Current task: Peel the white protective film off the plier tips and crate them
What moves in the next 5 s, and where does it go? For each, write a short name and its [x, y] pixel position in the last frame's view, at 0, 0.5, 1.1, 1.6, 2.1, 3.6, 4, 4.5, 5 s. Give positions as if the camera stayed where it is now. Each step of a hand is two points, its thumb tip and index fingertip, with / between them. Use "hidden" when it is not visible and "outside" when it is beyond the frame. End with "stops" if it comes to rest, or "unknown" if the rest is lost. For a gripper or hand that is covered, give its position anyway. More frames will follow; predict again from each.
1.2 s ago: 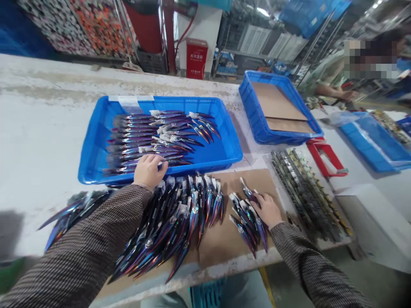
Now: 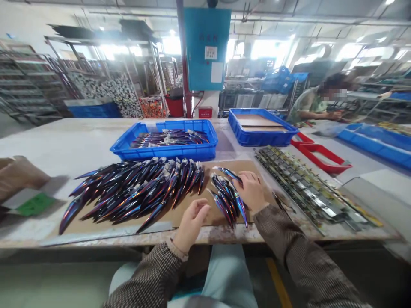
small metal knife: [280, 204] [280, 204] [278, 202] [186, 281] [179, 278] [188, 272] [192, 270] [215, 250] [225, 214]
iridescent lure with white-taped tip: hidden [196, 222] [194, 247] [186, 262] [183, 265] [187, 281] [185, 285] [189, 259] [191, 166]
left hand: [211, 207]/[210, 204] [205, 226]/[203, 219] [196, 249]/[201, 255] [184, 261]/[194, 260] [183, 267]/[191, 258] [181, 305]/[189, 276] [182, 306]/[194, 285] [180, 264]/[188, 254] [192, 170]/[189, 165]
right hand: [233, 181]/[234, 180] [267, 207]/[266, 204] [286, 204]/[286, 204] [205, 278]/[204, 299] [194, 280]/[196, 300] [205, 274]/[207, 300] [207, 274]/[217, 297] [232, 251]/[237, 268] [229, 220]/[229, 220]

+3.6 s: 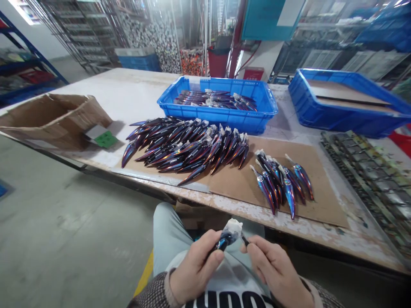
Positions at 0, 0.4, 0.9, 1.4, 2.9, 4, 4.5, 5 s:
small metal knife: [246, 242] [251, 242] [281, 233] [283, 195] [250, 226] [250, 240] [252, 240] [246, 237]
iridescent lure with white-taped tip: [225, 240] [225, 242] [232, 223] [237, 132] hidden hidden hidden hidden
iridescent lure with white-taped tip: hidden hidden hidden hidden [236, 207] [235, 225] [233, 226] [226, 216]
left hand: [220, 256]/[227, 236] [222, 258]/[233, 246] [223, 225]/[230, 218] [237, 137]/[235, 130] [235, 209]/[239, 210] [231, 233]/[236, 220] [230, 237]/[234, 224] [224, 223]/[227, 214]
right hand: [248, 243]/[244, 262] [250, 243]/[255, 265] [281, 234]/[279, 249] [272, 200]/[269, 200] [248, 228]/[240, 239] [249, 244]/[241, 262] [249, 243]/[241, 259] [244, 240]/[236, 256]

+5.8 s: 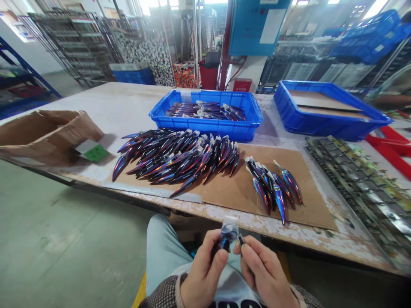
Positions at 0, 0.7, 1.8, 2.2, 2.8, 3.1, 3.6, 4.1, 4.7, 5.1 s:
small metal knife: [242, 242] [270, 207] [247, 242] [238, 234] [232, 244] [232, 248] [237, 253] [248, 249] [279, 221] [289, 228]
iridescent lure with white-taped tip: [225, 240] [200, 226] [218, 211] [206, 222] [207, 226] [205, 229] [208, 243] [206, 257] [196, 153] [200, 135]
iridescent lure with white-taped tip: [261, 194] [261, 194] [229, 212] [215, 226] [217, 227] [218, 228] [222, 240] [222, 253] [204, 155] [208, 137]
left hand: [223, 252]/[228, 236] [204, 233]/[205, 225] [230, 199]/[228, 200] [219, 220]/[219, 214] [221, 234]/[221, 226] [222, 238]/[220, 229] [224, 254]/[223, 244] [218, 273]/[216, 266] [204, 161]/[201, 162] [212, 136]/[207, 130]
right hand: [244, 243]/[235, 257] [275, 212]/[270, 217] [235, 235]/[236, 225] [236, 237]/[234, 247] [231, 244]/[228, 261] [231, 248]/[229, 265] [235, 257]/[232, 275] [245, 256]/[251, 271] [280, 225]/[273, 234] [289, 231]/[280, 239]

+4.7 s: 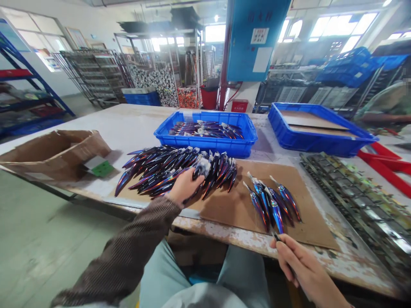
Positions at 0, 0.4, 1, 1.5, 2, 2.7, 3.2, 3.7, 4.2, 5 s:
small metal knife: [277, 239] [288, 247] [296, 265] [271, 257] [243, 256] [245, 268] [251, 259] [255, 264] [269, 212] [245, 256]
iridescent lure with white-taped tip: [196, 169] [201, 152] hidden hidden hidden hidden hidden hidden hidden hidden
iridescent lure with white-taped tip: [204, 171] [207, 154] hidden hidden hidden hidden hidden hidden hidden hidden
iridescent lure with white-taped tip: [258, 205] [258, 205] [253, 208] [231, 210] [232, 234] [232, 251] [231, 259] [229, 263] [209, 237] [220, 232]
iridescent lure with white-taped tip: hidden hidden hidden [259, 202] [259, 202] [259, 202] [259, 202] [259, 202] [259, 202] [230, 235]
left hand: [203, 177]/[201, 178] [212, 154]/[207, 148] [264, 207]/[254, 195] [234, 216]/[235, 205] [231, 241]/[239, 240] [233, 265]/[240, 250] [232, 276]/[238, 253] [227, 282]/[234, 274] [217, 244]/[214, 238] [233, 222]/[230, 220]
right hand: [277, 243]/[273, 253] [288, 250]/[281, 259] [289, 254]/[282, 262] [267, 250]/[261, 260] [242, 258]/[238, 274] [244, 273]/[244, 297] [251, 263]/[246, 280] [254, 268]/[258, 291] [270, 215]/[268, 216] [233, 251]/[235, 240]

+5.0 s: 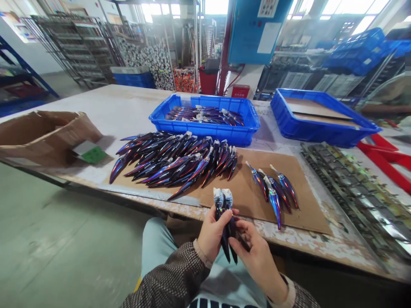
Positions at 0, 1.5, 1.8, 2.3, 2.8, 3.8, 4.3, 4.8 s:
small metal knife: [244, 241] [242, 248] [248, 245] [274, 223] [291, 220] [287, 237] [239, 236] [233, 241]
iridescent lure with white-taped tip: [220, 219] [211, 245] [211, 252] [195, 200] [207, 141] hidden hidden hidden
iridescent lure with white-taped tip: [231, 222] [226, 239] [226, 247] [206, 198] [216, 141] hidden hidden hidden
iridescent lure with white-taped tip: [259, 181] [259, 181] [259, 181] [259, 181] [259, 181] [243, 176] [226, 224] [223, 223]
left hand: [233, 210]/[230, 207] [229, 257]/[228, 248] [225, 268]/[223, 260] [202, 205]/[201, 203] [218, 142]/[212, 137] [247, 185]/[245, 174] [229, 222]/[233, 227] [224, 230]/[231, 228]
right hand: [232, 237]/[234, 226] [244, 250]/[237, 260] [247, 248]/[241, 255] [283, 226]/[275, 227] [294, 224]/[285, 223] [283, 229]/[276, 235] [241, 240]/[235, 247] [235, 245]/[228, 257]

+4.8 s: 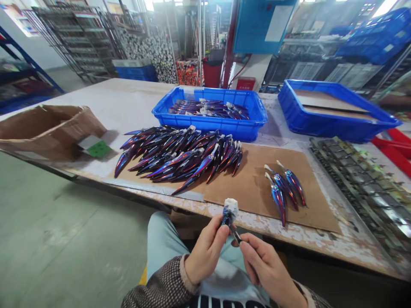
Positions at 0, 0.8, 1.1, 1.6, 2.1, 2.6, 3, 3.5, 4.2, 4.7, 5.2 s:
small metal knife: [238, 237] [241, 253] [239, 251] [235, 249] [245, 244] [254, 252] [258, 252] [290, 211] [262, 228] [247, 226] [239, 232]
iridescent lure with white-taped tip: [227, 219] [228, 236] [218, 226] [222, 230] [230, 240] [227, 251] [230, 253] [210, 234] [235, 218] [218, 217] [215, 221]
iridescent lure with white-taped tip: [278, 201] [278, 201] [278, 201] [278, 201] [278, 201] [278, 201] [278, 201] [278, 201] [251, 209] [229, 218] [228, 219]
left hand: [229, 226]/[235, 224] [225, 252]/[230, 233] [220, 236]/[225, 234] [224, 240]/[230, 236] [230, 254]/[238, 241] [225, 270]/[238, 244] [225, 270]/[241, 253] [217, 245]/[213, 240] [249, 202]/[242, 198] [235, 211]/[234, 210] [232, 225]/[231, 220]
right hand: [239, 241]/[232, 252] [243, 257]/[233, 265] [241, 255]/[232, 264] [238, 253]/[228, 260] [247, 248]/[237, 254] [258, 255]/[249, 260] [257, 256]/[251, 257] [297, 214]/[289, 215] [258, 219]/[257, 212] [248, 228]/[241, 233] [242, 236]/[238, 247]

